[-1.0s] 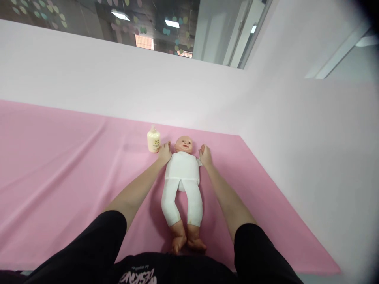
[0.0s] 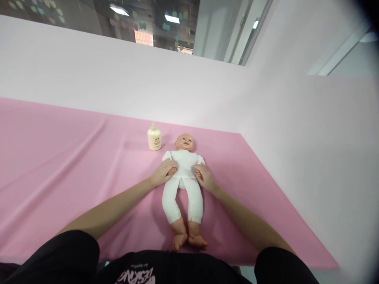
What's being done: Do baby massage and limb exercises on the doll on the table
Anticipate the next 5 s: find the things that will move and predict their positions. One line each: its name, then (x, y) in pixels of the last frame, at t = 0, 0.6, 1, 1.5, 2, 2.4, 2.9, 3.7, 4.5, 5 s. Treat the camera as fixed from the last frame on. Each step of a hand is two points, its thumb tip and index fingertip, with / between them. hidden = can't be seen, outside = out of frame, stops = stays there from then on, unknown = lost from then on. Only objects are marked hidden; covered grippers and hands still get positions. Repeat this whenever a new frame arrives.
right hand: (197, 174)/(192, 167) (197, 158)/(199, 148) (199, 148)/(204, 140) (200, 149)/(202, 141) (194, 170)/(189, 161) (194, 172)/(188, 167) (197, 145)/(201, 137) (198, 145)/(198, 142) (195, 175)/(187, 168) (199, 141)/(200, 135)

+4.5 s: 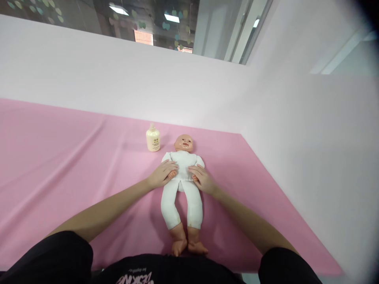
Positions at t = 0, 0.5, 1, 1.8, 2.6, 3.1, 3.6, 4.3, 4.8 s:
left hand: (173, 174)/(178, 170) (170, 140)/(167, 131) (172, 148)/(171, 142) (171, 175)/(176, 172) (173, 146)/(171, 137) (172, 148)/(171, 144) (173, 163)/(176, 154) (172, 155)/(174, 148) (174, 148)/(173, 144)
right hand: (195, 177)/(187, 170) (198, 142)/(200, 136) (198, 150)/(198, 147) (195, 178)/(188, 171) (198, 147)/(202, 140) (199, 148)/(199, 148) (197, 167)/(197, 156) (198, 161)/(197, 150) (199, 145)/(197, 146)

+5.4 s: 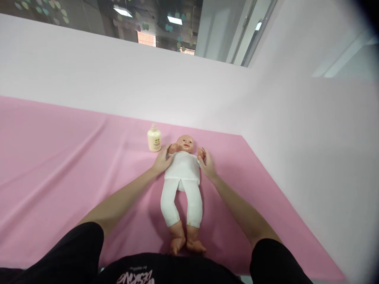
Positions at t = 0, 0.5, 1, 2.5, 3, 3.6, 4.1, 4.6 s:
left hand: (173, 155)/(172, 145) (172, 171)/(180, 168) (172, 150)/(172, 139) (152, 152)/(147, 147) (146, 152)/(147, 149) (142, 151)/(147, 148) (141, 150)/(148, 147) (154, 151)/(148, 145)
right hand: (200, 157)/(202, 148) (196, 177)/(190, 168) (200, 146)/(201, 143) (220, 159)/(226, 152) (223, 164)/(230, 158) (209, 190)/(207, 183) (195, 228)/(190, 223) (203, 207)/(194, 212)

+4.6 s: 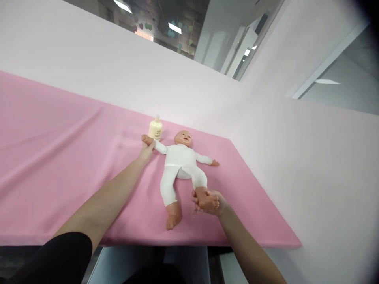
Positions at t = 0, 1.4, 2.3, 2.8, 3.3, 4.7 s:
left hand: (155, 141)/(149, 135) (152, 140)/(149, 136) (175, 159)/(181, 155) (171, 152)/(172, 145) (148, 140)/(147, 139) (161, 144)/(159, 139)
right hand: (201, 189)/(193, 195) (201, 202)/(186, 198) (196, 164)/(194, 169) (195, 168)/(185, 173) (199, 201)/(191, 204) (203, 184)/(189, 186)

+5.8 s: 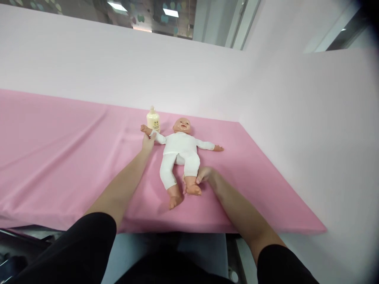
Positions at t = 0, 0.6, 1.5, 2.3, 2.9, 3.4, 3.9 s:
left hand: (157, 132)/(153, 128) (153, 130)/(152, 130) (156, 132)/(154, 129) (161, 136)/(160, 131) (173, 149)/(178, 143) (152, 132)/(148, 130) (168, 142)/(168, 134)
right hand: (199, 183)/(185, 184) (186, 181)/(188, 179) (193, 179)/(189, 184) (211, 174)/(199, 179) (191, 153)/(185, 160) (195, 189)/(187, 192) (206, 163)/(197, 175)

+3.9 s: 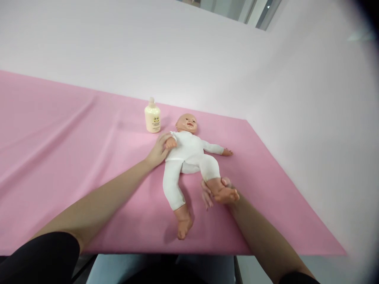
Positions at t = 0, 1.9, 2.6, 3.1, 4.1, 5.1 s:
left hand: (172, 146)/(172, 136) (177, 155)/(185, 150) (146, 131)/(142, 129) (169, 145)/(170, 135) (176, 153)/(182, 149) (176, 153)/(182, 149)
right hand: (224, 182)/(209, 193) (202, 162)/(195, 168) (217, 216)/(197, 214) (220, 174)/(207, 183) (208, 159)/(201, 169) (205, 161)/(198, 169)

